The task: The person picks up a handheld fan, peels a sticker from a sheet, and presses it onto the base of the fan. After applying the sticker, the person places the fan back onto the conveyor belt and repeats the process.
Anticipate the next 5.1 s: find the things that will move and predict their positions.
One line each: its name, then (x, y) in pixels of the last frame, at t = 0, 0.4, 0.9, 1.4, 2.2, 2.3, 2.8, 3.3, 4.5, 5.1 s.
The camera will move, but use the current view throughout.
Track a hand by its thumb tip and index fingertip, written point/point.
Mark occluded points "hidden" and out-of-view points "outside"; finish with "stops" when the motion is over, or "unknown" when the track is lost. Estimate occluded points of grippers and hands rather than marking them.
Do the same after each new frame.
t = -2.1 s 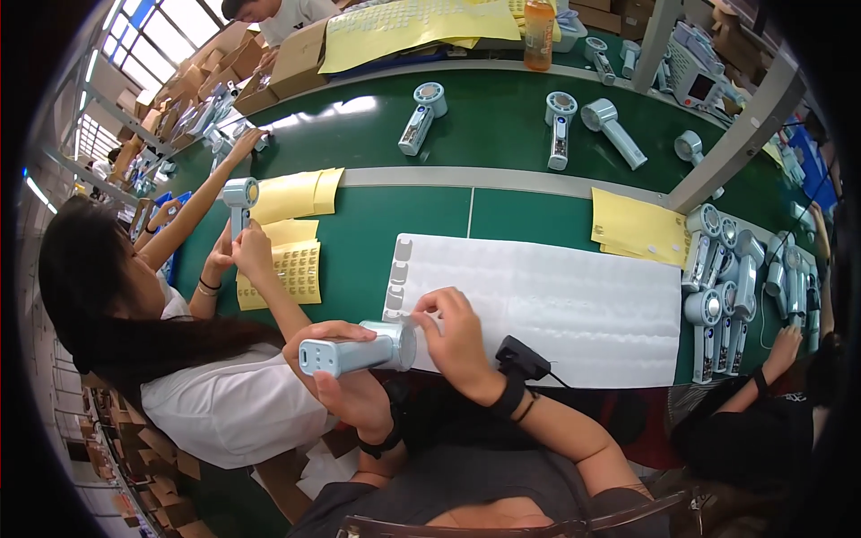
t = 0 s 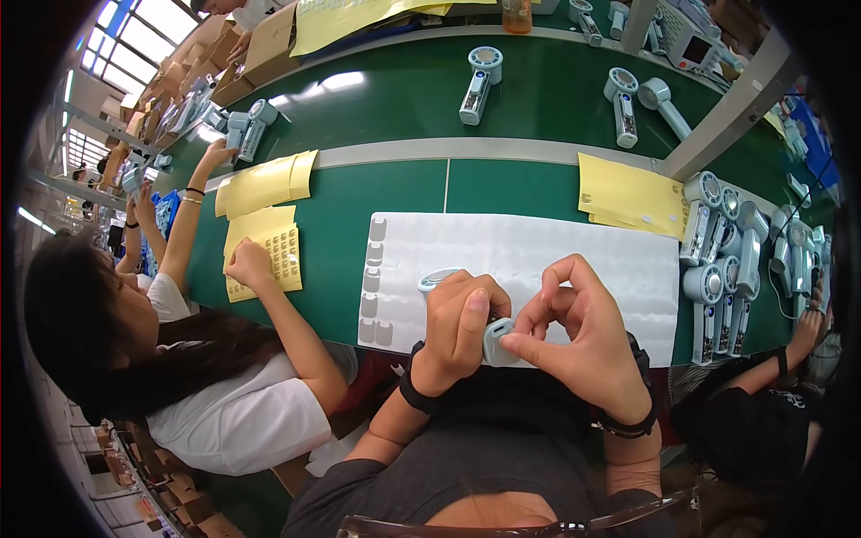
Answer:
light blue handheld fan: (464, 312) (490, 322) (569, 130) (597, 100) (632, 109) stops
light blue handheld fan: (622, 105) (622, 105) (622, 105) (642, 113) (319, 287) (301, 308) (301, 309) (312, 297) (447, 261) (590, 237)
small gray sticker: (371, 278) (371, 278) (371, 278) (371, 278) (371, 278) (371, 278) (371, 278) hidden (544, 225) (615, 267)
left hand: (482, 295)/(491, 317) (504, 328)/(494, 329) (600, 180)/(597, 163) (602, 153)/(618, 128) (329, 285)/(286, 225) (279, 300)/(248, 257) (266, 300)/(244, 270) (291, 289)/(259, 257) (434, 290)/(445, 216) (598, 304)/(607, 240)
right hand: (508, 345)/(543, 297) (516, 344)/(548, 305) (632, 136)/(646, 123) (644, 127)/(646, 126) (449, 266)/(443, 253) (424, 280)/(414, 268) (391, 281)/(382, 268) (378, 272)/(374, 264) (552, 222)/(559, 211) (621, 269)/(648, 221)

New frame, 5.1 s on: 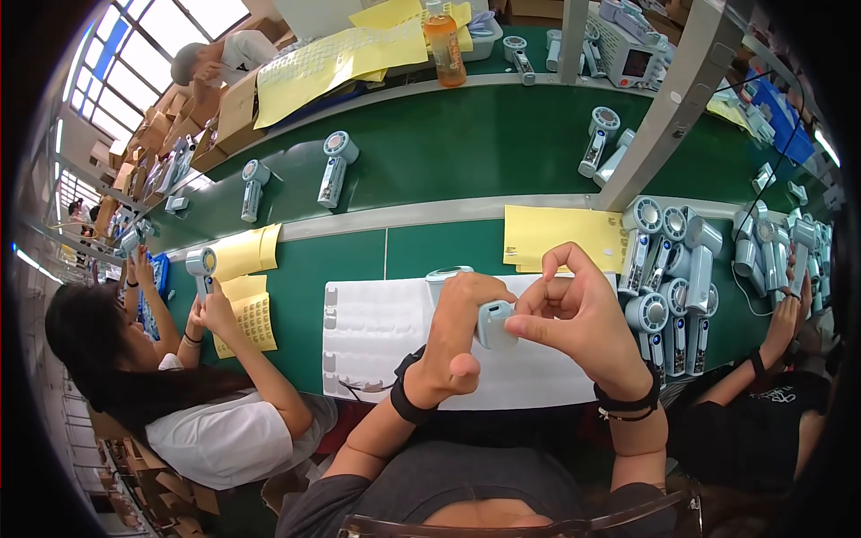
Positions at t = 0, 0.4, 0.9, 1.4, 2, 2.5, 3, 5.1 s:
light blue handheld fan: (474, 304) (459, 287) (465, 288) (497, 169) (493, 146) stops
light blue handheld fan: (597, 140) (597, 140) (597, 140) hidden hidden (607, 316) (332, 378) (317, 361)
light blue handheld fan: (335, 168) (335, 168) (335, 168) (335, 168) (335, 168) (335, 168) (446, 141) (349, 250)
small gray sticker: (330, 317) (330, 317) (330, 317) (330, 317) (330, 317) (330, 317) (330, 317) (356, 331)
left hand: (463, 366)/(504, 300) (478, 367)/(503, 300) (513, 353)/(505, 302) (523, 214)/(524, 210) (503, 176)/(498, 152) (539, 358)/(536, 291) (377, 374)/(336, 354) (337, 392)/(325, 331)
right hand: (509, 327)/(542, 277) (509, 325)/(543, 279) (505, 326)/(546, 287) (680, 183)/(680, 184) (676, 131)/(677, 134) (639, 346)/(656, 304) (435, 160)/(445, 133) (363, 319)/(369, 304)

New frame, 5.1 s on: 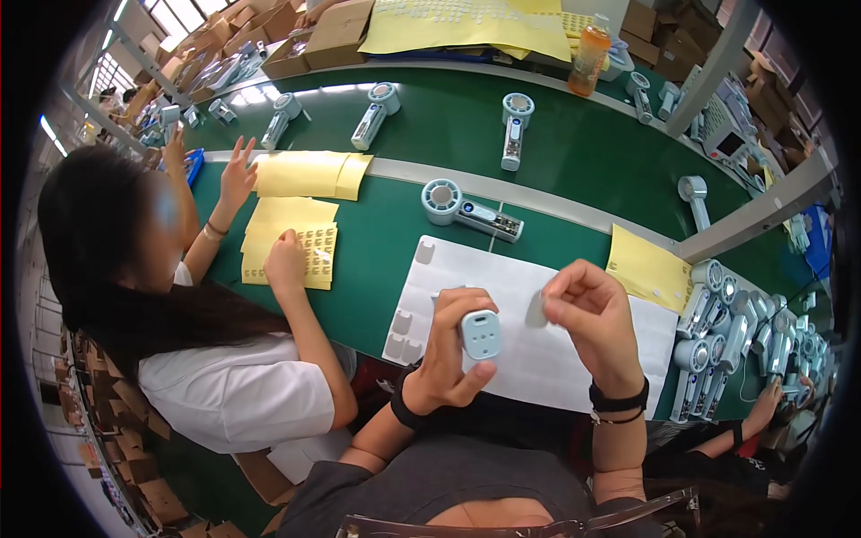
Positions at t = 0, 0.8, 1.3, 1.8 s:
light blue handheld fan: (475, 331) (523, 315) (555, 298) (511, 134)
small gray sticker: (537, 309) (552, 344) (583, 353) hidden
left hand: (497, 370)/(478, 298) (556, 375)/(551, 307) (585, 361)/(596, 326) (536, 170)/(546, 157)
right hand: (541, 298)/(546, 285) (557, 349)/(591, 302) (588, 313)/(593, 287) (561, 257)/(561, 253)

